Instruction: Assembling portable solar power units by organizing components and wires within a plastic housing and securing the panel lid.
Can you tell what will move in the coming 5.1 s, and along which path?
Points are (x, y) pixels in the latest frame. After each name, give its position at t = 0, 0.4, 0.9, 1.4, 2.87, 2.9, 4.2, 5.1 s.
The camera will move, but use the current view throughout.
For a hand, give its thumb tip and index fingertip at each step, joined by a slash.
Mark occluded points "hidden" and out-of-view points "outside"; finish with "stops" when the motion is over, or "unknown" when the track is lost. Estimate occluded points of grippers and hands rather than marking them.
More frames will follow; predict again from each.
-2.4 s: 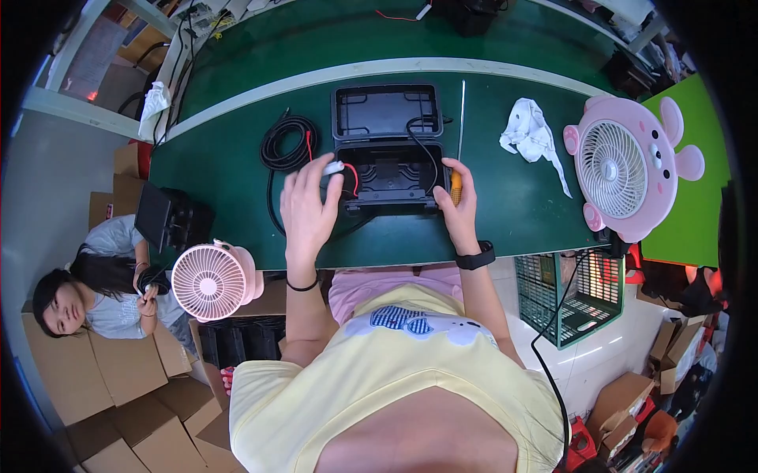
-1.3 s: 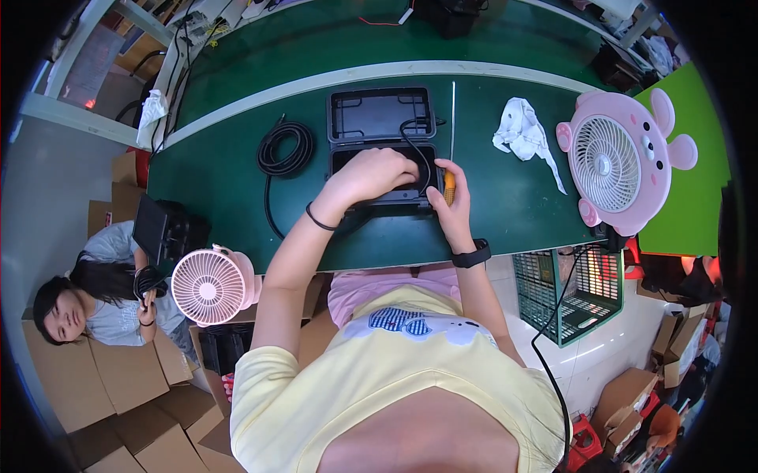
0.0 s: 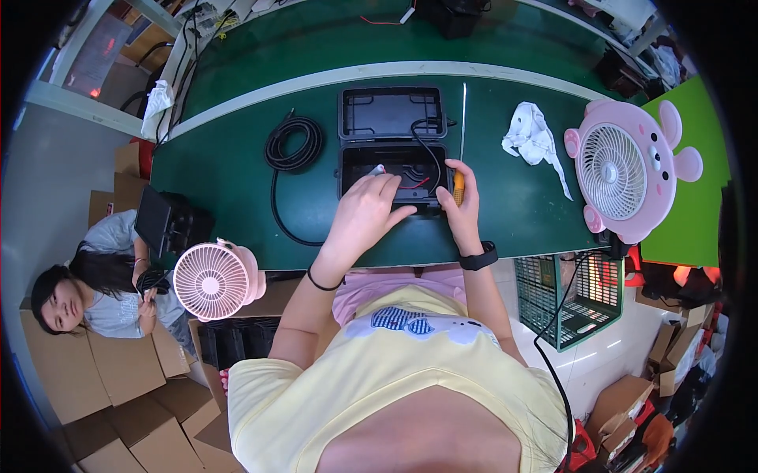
black solar power unit housing: (393, 160) (396, 159) (402, 162) (402, 154) (401, 152) (400, 151) (398, 146) (399, 140)
long screwdriver with orange handle: (461, 160) (478, 135) (465, 91) (502, 131) (474, 147) (473, 149) (470, 145) (467, 132)
white connector with red wires: (378, 171) (382, 183) (387, 191) (383, 173) hidden hidden hidden hidden
left hand: (409, 210)/(397, 172) (411, 212)/(407, 189) (402, 210)/(447, 191) (407, 206)/(430, 173) (378, 170)/(344, 153) (377, 170)/(344, 153) (376, 167)/(354, 155) (360, 148)/(329, 126)
right hand: (438, 187)/(448, 160) (461, 148)/(461, 130) (448, 113)/(450, 93) (459, 144)/(469, 123) (448, 166)/(459, 142) (440, 173)/(459, 144) (432, 172)/(437, 149) (431, 150)/(459, 121)

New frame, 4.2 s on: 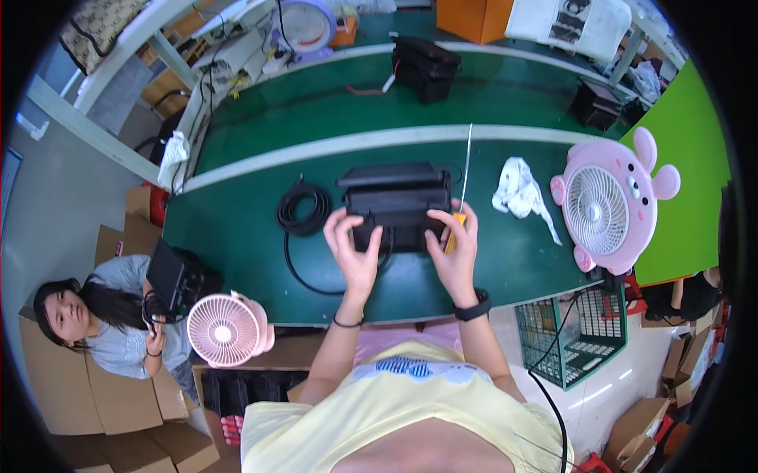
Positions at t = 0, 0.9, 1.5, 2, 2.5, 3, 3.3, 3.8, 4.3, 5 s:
black solar power unit housing: (397, 210) (399, 205) (395, 206) (390, 201) (385, 190) (390, 176) stops
long screwdriver with orange handle: (461, 206) (459, 194) (451, 182) (459, 186) (475, 220) (440, 225) (428, 228) (426, 228) (418, 232) (410, 237)
left hand: (377, 230)/(357, 220) (363, 213)/(334, 192) (369, 211)/(339, 185) (372, 209)/(337, 193) (389, 191)/(379, 162) (398, 160)/(382, 145) (375, 150)/(376, 148) (369, 150)/(375, 147) (361, 149)/(370, 149) (362, 150)/(370, 150)
right hand: (428, 233)/(431, 212) (426, 212)/(451, 184) (429, 206)/(445, 178) (444, 202)/(453, 183) (469, 244)/(478, 221) (451, 248)/(449, 231) (439, 249)/(436, 232) (436, 250)/(432, 233) (428, 255)/(423, 239) (419, 258)/(411, 245)

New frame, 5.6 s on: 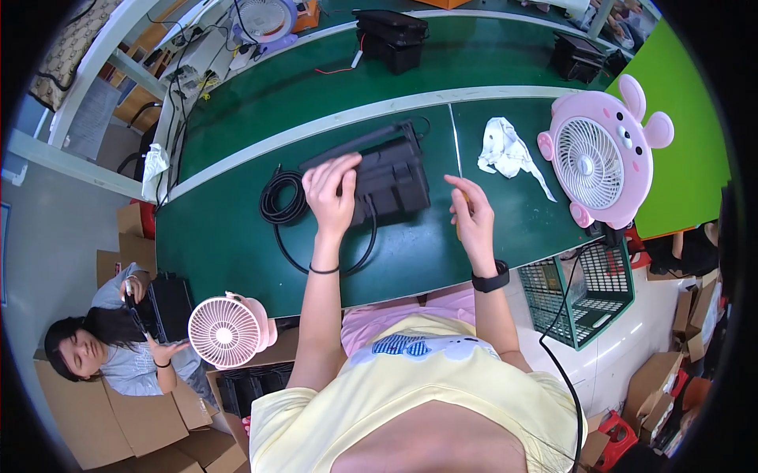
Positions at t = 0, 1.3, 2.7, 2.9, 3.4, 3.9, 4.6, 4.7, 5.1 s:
black solar power unit housing: (373, 177) (265, 182) (230, 185) stops
black solar power unit housing: (391, 40) (391, 40) (384, 37) (387, 37) (361, 80) (387, 167) (403, 173) (402, 179) (400, 165)
long screwdriver with orange handle: (459, 174) (446, 183) (433, 189) (437, 188) (438, 183) (450, 173) (462, 183) stops
coiled black cable: (284, 197) (234, 215) (214, 232) stops
white connector with red wires: (356, 59) (356, 59) (356, 59) (359, 59) (363, 103) (373, 222) stops
left hand: (353, 168)/(357, 161) (318, 180)/(308, 154) (389, 80)/(384, 56) (387, 73)/(379, 59) (346, 110)/(338, 108) (429, 243)/(432, 234) (367, 176)/(364, 163) (347, 144)/(336, 132) (393, 185)/(385, 158)
right hand: (455, 190)/(446, 179) (438, 201)/(437, 196) (430, 212)/(428, 204) (432, 211)/(430, 202) (432, 207)/(430, 198) (444, 199)/(444, 185) (447, 198)/(449, 183) stops

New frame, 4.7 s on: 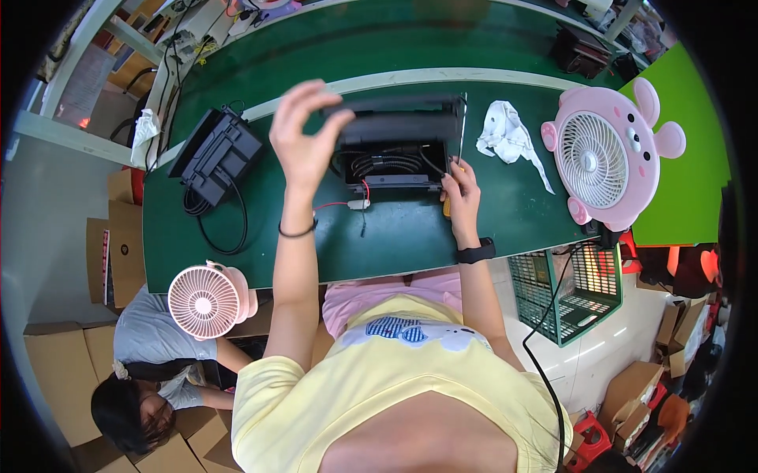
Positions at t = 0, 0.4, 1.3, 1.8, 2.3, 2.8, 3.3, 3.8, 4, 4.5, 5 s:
black solar power unit housing: (397, 151) (397, 137) (388, 139) (391, 136) (393, 138) (392, 137) (391, 140) (388, 153) (388, 173) (384, 179) (383, 164)
long screwdriver with orange handle: (458, 166) (458, 162) (460, 161) (460, 164) (458, 163) (458, 163) (459, 163) (464, 165) (481, 153) (456, 101) (453, 123)
white connector with red wires: (358, 205) (358, 205) (358, 205) (372, 227) (379, 156) (359, 145) (410, 152) (399, 177) (392, 198) (393, 202) (397, 189)
left hand: (343, 111)/(332, 98) (388, 158)/(382, 129) (333, 202)/(367, 187) (377, 218)/(374, 210) (383, 160)/(359, 129) (340, 166)/(348, 134) (401, 160)/(421, 131) (411, 210)/(422, 172) (398, 225)/(420, 200) (397, 232)/(418, 210) (412, 225)/(413, 195)
right hand: (442, 176)/(445, 162) (442, 173)/(447, 157) (445, 174)/(448, 158) (444, 175)/(447, 159) (442, 174)/(446, 157) (442, 173)/(446, 157) (442, 173)/(446, 158) (462, 169)/(476, 150) (465, 161)/(486, 140) (446, 130)/(456, 111) (447, 155)/(455, 141)

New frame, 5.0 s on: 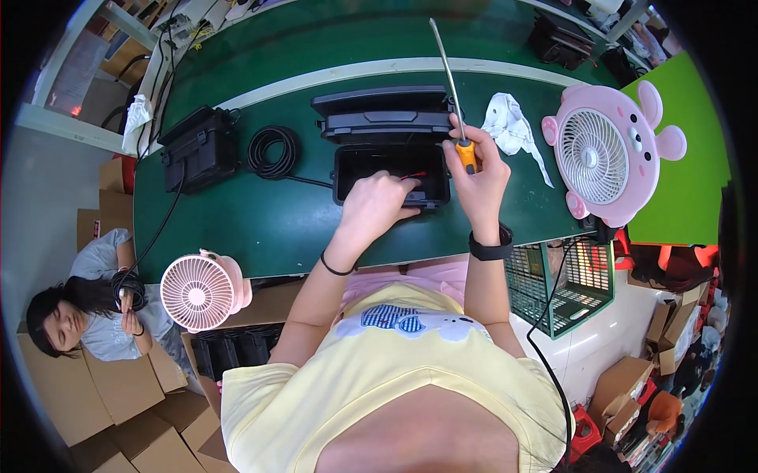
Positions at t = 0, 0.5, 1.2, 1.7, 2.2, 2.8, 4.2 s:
long screwdriver with orange handle: (457, 112) (465, 116) (466, 116) (460, 118) (454, 144) (445, 158) (441, 123)
white connector with red wires: (397, 177) (389, 187) (378, 188) (373, 167) hidden hidden hidden
left hand: (411, 214)/(412, 184) (369, 204)/(349, 157) (367, 204)/(352, 191) (367, 186)/(344, 163) (364, 170)/(330, 150) (362, 163)/(336, 129) (366, 160)/(343, 149)
right hand: (449, 145)/(458, 131) (447, 149)/(456, 139) (448, 147)/(456, 137) (446, 150)/(452, 138) (424, 176)/(447, 157) (420, 180)/(441, 170) (425, 144)/(428, 132)

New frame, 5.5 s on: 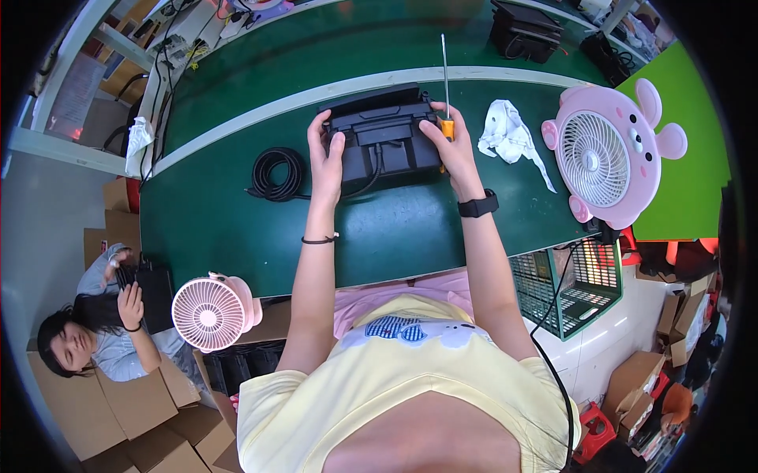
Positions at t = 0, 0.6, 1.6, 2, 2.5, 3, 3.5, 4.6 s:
black solar power unit housing: (381, 140) (383, 136) (366, 127) (365, 126) (365, 126) (364, 126) (364, 125) (381, 142)
long screwdriver with orange handle: (447, 109) (452, 113) (415, 177) (416, 176) (403, 183) (395, 186) (402, 202) (511, 125)
left hand: (341, 133)/(329, 113) (348, 137)/(328, 114) (334, 143)/(308, 129) (342, 145)/(309, 128) (342, 147)/(310, 131) (341, 146)/(309, 130) (338, 147)/(308, 130) (354, 172)/(320, 145)
right hand: (420, 124)/(432, 106) (424, 127)/(437, 110) (430, 203)/(421, 179) (428, 200)/(421, 173) (417, 212)/(411, 186) (406, 218)/(402, 191) (402, 212)/(396, 185) (496, 143)/(507, 147)

